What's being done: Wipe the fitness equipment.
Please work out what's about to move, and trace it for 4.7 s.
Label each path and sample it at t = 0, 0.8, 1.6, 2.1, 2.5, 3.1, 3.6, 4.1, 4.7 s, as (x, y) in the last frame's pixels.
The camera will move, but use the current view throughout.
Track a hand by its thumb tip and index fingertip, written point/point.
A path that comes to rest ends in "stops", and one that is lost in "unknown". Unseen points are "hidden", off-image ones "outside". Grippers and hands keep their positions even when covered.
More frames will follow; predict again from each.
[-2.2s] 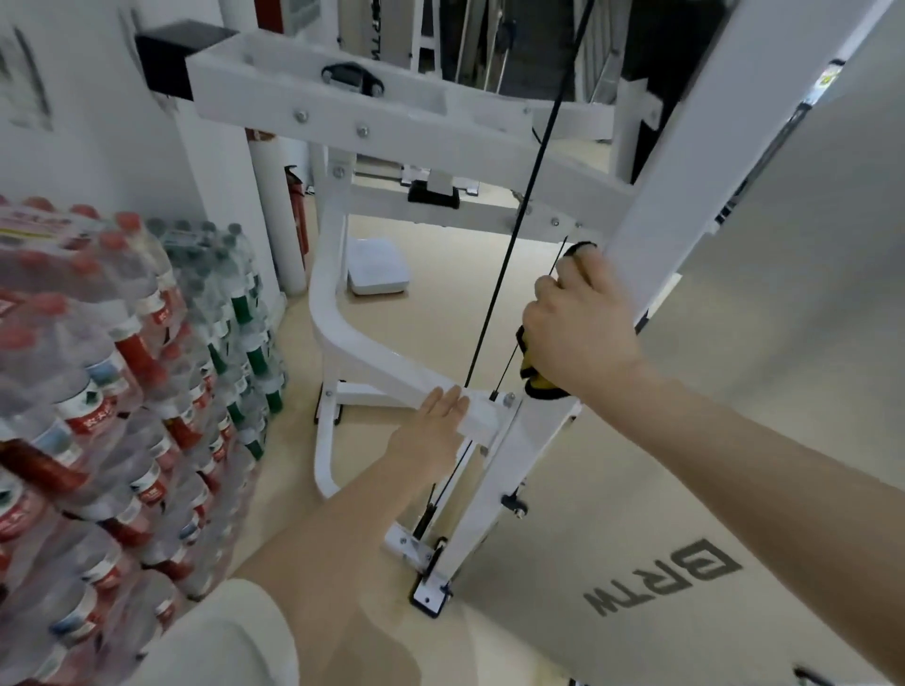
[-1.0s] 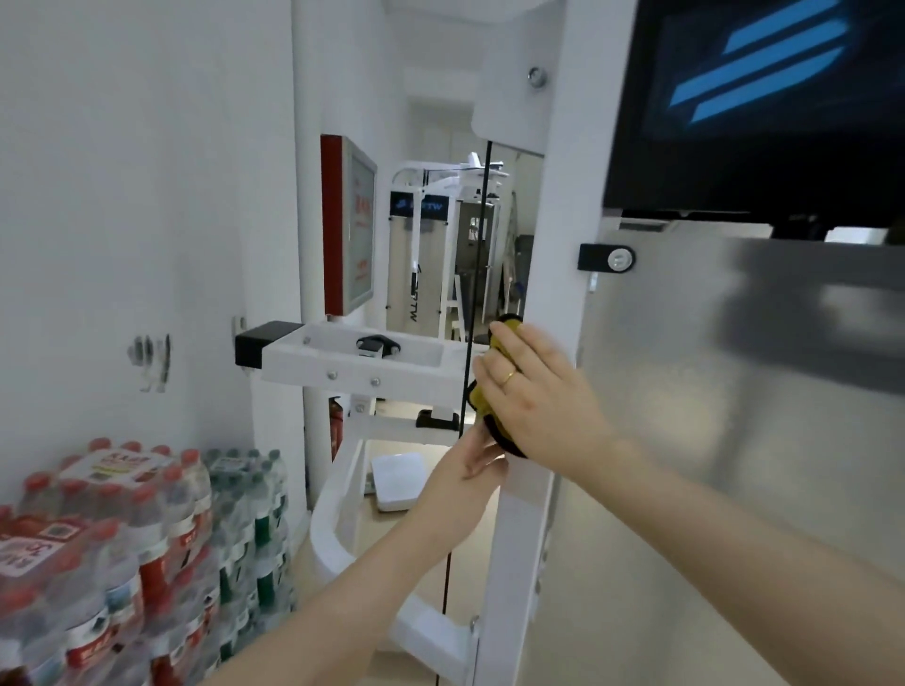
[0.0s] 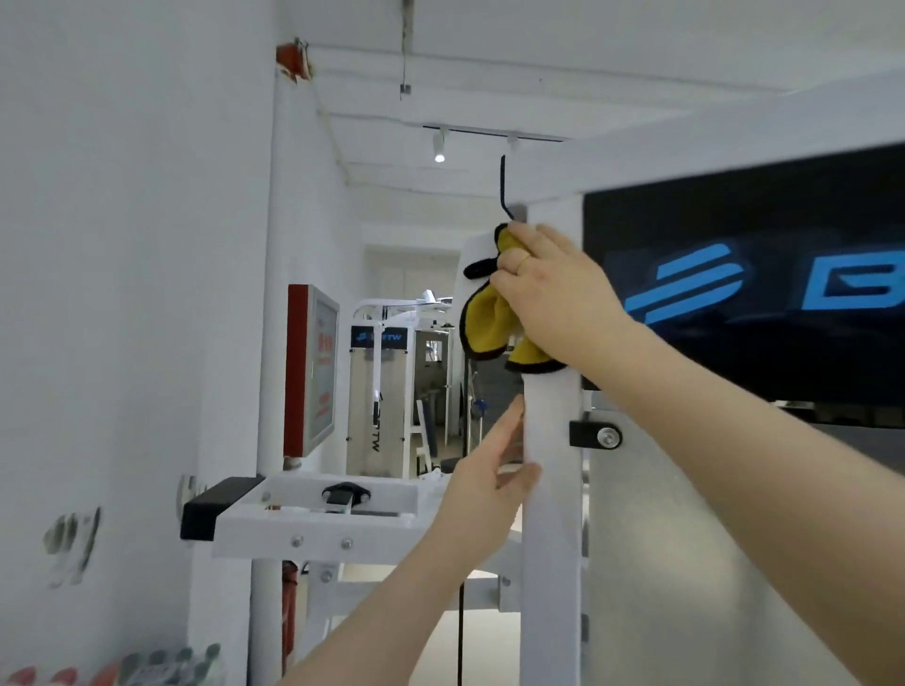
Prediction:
yellow cleaning cloth with black trim: (502, 311) (617, 154) (608, 176) (724, 151) outside outside outside outside outside
left hand: (531, 465)/(526, 395) (551, 257)/(540, 179) (584, 290)/(551, 184) (707, 239)/(700, 165) outside outside outside outside outside
right hand: (508, 292)/(497, 272) (648, 131)/(672, 94) (611, 130)/(640, 156) (752, 95)/(738, 92) outside outside outside outside outside

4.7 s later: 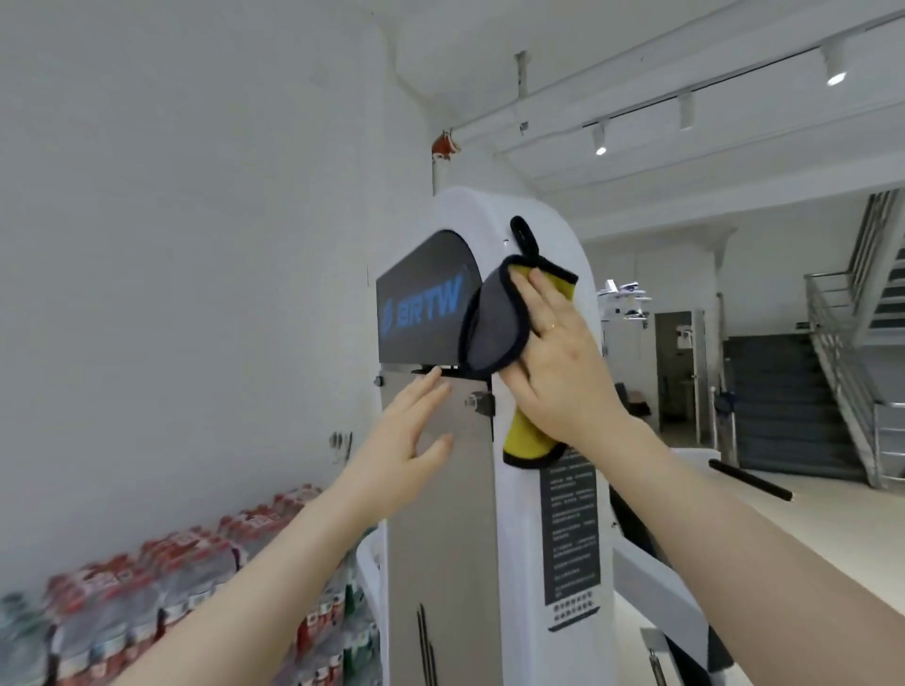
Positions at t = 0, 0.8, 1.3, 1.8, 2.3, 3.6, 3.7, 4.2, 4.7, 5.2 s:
yellow cleaning cloth with black trim: (516, 339) (489, 286) (544, 303) (518, 488) (536, 683) outside outside outside outside outside
left hand: (451, 430)/(459, 371) (477, 440)/(495, 358) (528, 400)/(535, 351) (555, 608)/(516, 583) outside outside outside outside outside outside
right hand: (493, 347)/(494, 294) (481, 272)/(467, 251) (560, 307)/(520, 276) (521, 503)/(512, 483) outside/(514, 659) outside outside outside outside outside

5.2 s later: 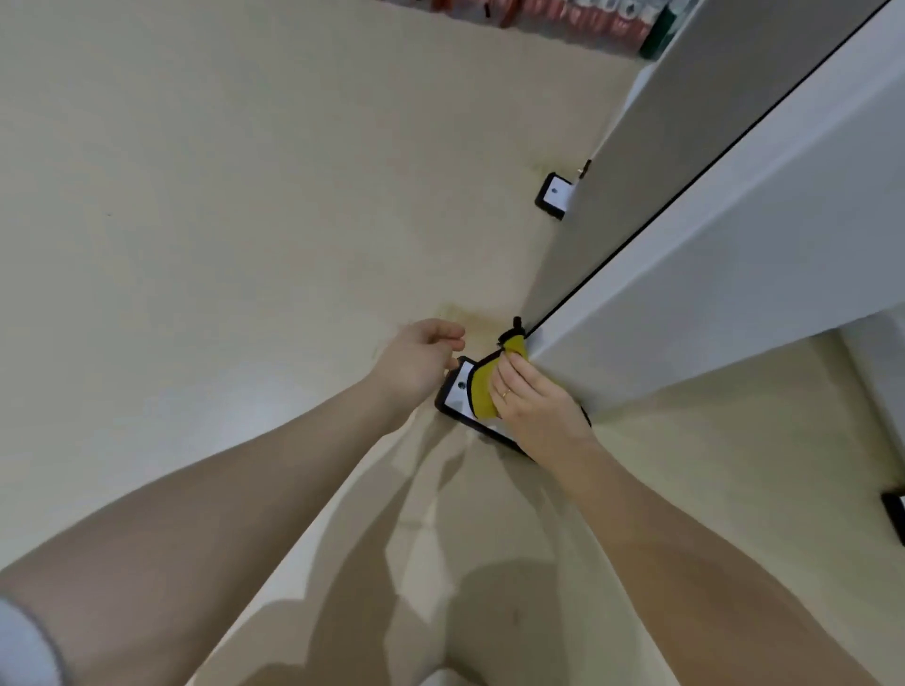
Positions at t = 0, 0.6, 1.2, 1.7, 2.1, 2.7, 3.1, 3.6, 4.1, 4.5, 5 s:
yellow cleaning cloth with black trim: (495, 379) (489, 396) (574, 422) (761, 413) outside (705, 392) (556, 437) (689, 382) hidden hidden hidden
left hand: (440, 347)/(464, 331) (389, 396)/(410, 390) (492, 348)/(538, 308) outside unknown
right hand: (508, 389)/(511, 369) (472, 429)/(452, 394) (623, 429)/(583, 395) (849, 418)/(842, 349) outside (730, 352)/(759, 285) (550, 430)/(573, 397) (658, 392)/(738, 329) unknown

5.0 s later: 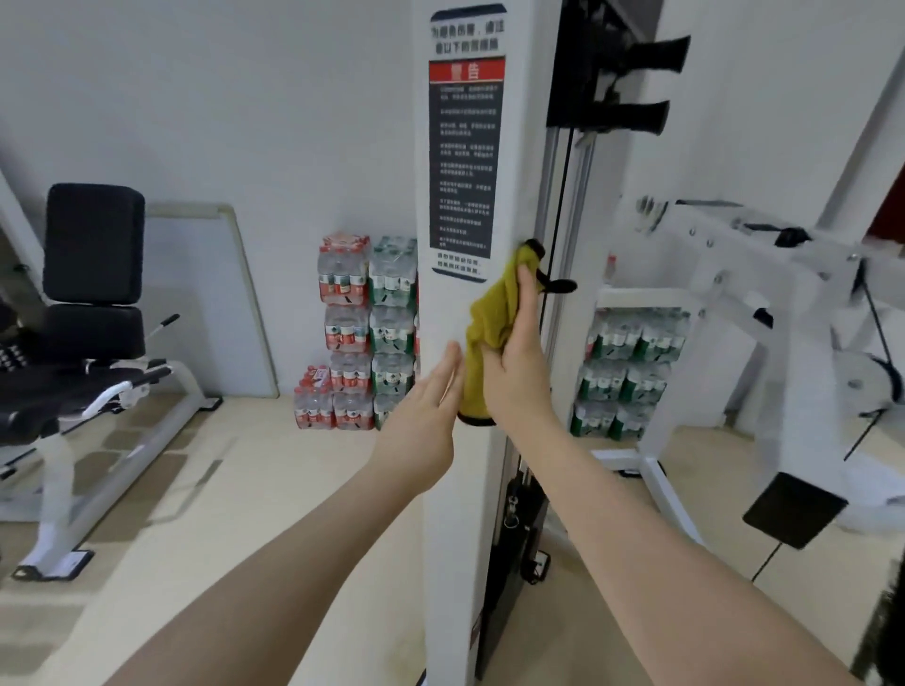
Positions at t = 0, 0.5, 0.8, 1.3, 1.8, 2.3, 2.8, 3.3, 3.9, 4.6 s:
yellow cleaning cloth with black trim: (495, 322) (511, 170) (509, 107) outside outside outside outside outside (616, 203) (637, 238)
left hand: (437, 410)/(466, 344) (443, 246)/(458, 171) (446, 170)/(462, 73) outside outside outside outside outside outside (716, 52)/(752, 14)
right hand: (478, 328)/(517, 262) (495, 170)/(541, 77) (498, 100)/outside outside outside outside outside outside (621, 175)/(618, 177) (649, 214)/(639, 210)

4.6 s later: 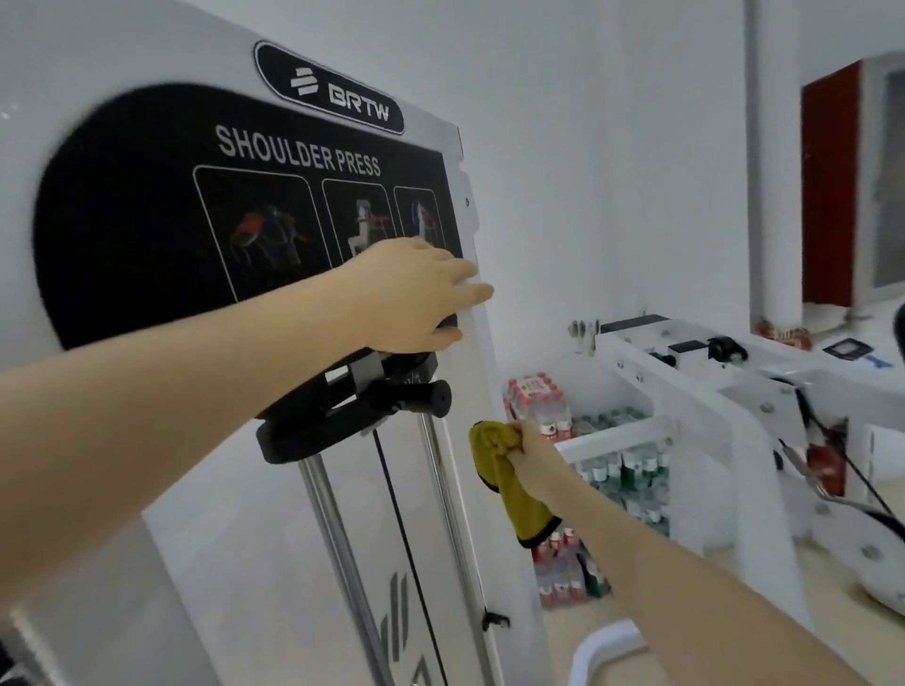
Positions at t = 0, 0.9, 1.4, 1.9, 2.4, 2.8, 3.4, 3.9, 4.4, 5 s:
yellow cleaning cloth with black trim: (509, 474) (559, 558) (511, 414) (457, 413) (448, 344) (489, 522) (515, 577) (541, 624) outside outside
left hand: (469, 326)/(501, 273) (471, 547)/(472, 533) (450, 477)/(444, 456) (430, 479)/(431, 447) (426, 484)/(428, 446) (437, 484)/(435, 452) (465, 632)/(466, 585) outside/(492, 676) outside outside
right hand: (513, 445)/(504, 435) (554, 531)/(564, 509) (518, 401)/(510, 400) (467, 436)/(447, 410) (451, 351)/(445, 332) (508, 529)/(488, 517) (533, 590)/(512, 575) (522, 585)/(514, 585) (842, 645)/(846, 611) outside

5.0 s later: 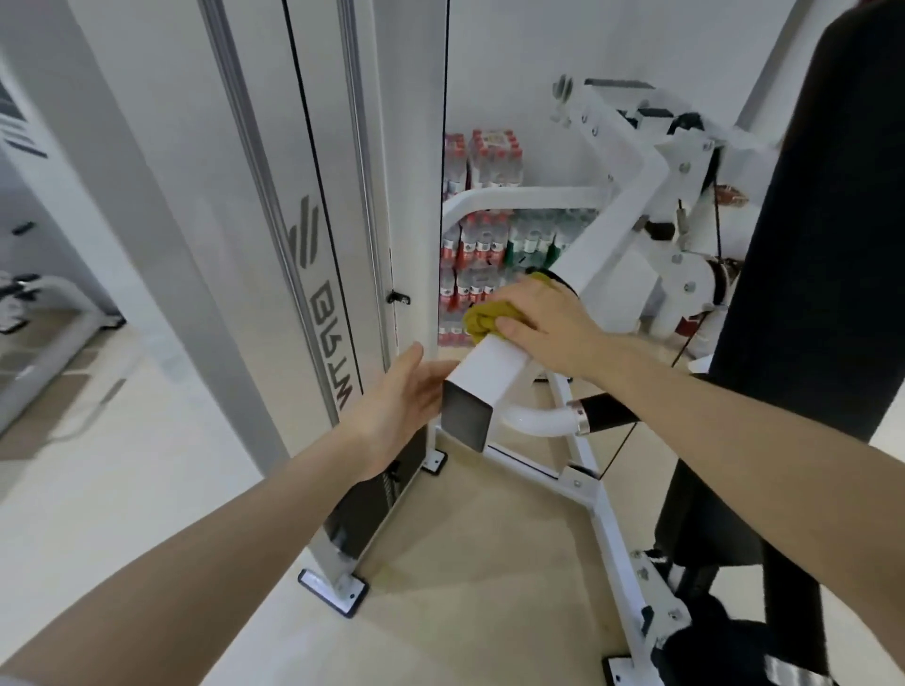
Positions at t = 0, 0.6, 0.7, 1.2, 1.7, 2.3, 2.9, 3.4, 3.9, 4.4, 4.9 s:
yellow cleaning cloth with black trim: (505, 308) (488, 358) (488, 346) (538, 286) (591, 232) (623, 198) (640, 174) (613, 203) (539, 282) (554, 271) (618, 202)
left hand: (421, 348)/(470, 369) (456, 357)/(470, 352) (454, 353)/(470, 353) (492, 289)/(506, 302) (577, 292)/(574, 261) (597, 235)/(582, 219) (597, 233)/(608, 211) (599, 232)/(589, 234) (507, 237)/(510, 249) (517, 243)/(525, 256) (567, 272)/(587, 239)
right hand: (493, 316)/(489, 307) (503, 383)/(507, 381) (496, 358)/(479, 348) (525, 274)/(524, 277) (580, 238)/(586, 216) (610, 197)/(616, 186) (629, 173)/(631, 166) (598, 199)/(593, 211) (514, 266)/(533, 294) (524, 266)/(522, 252) (605, 198)/(617, 191)

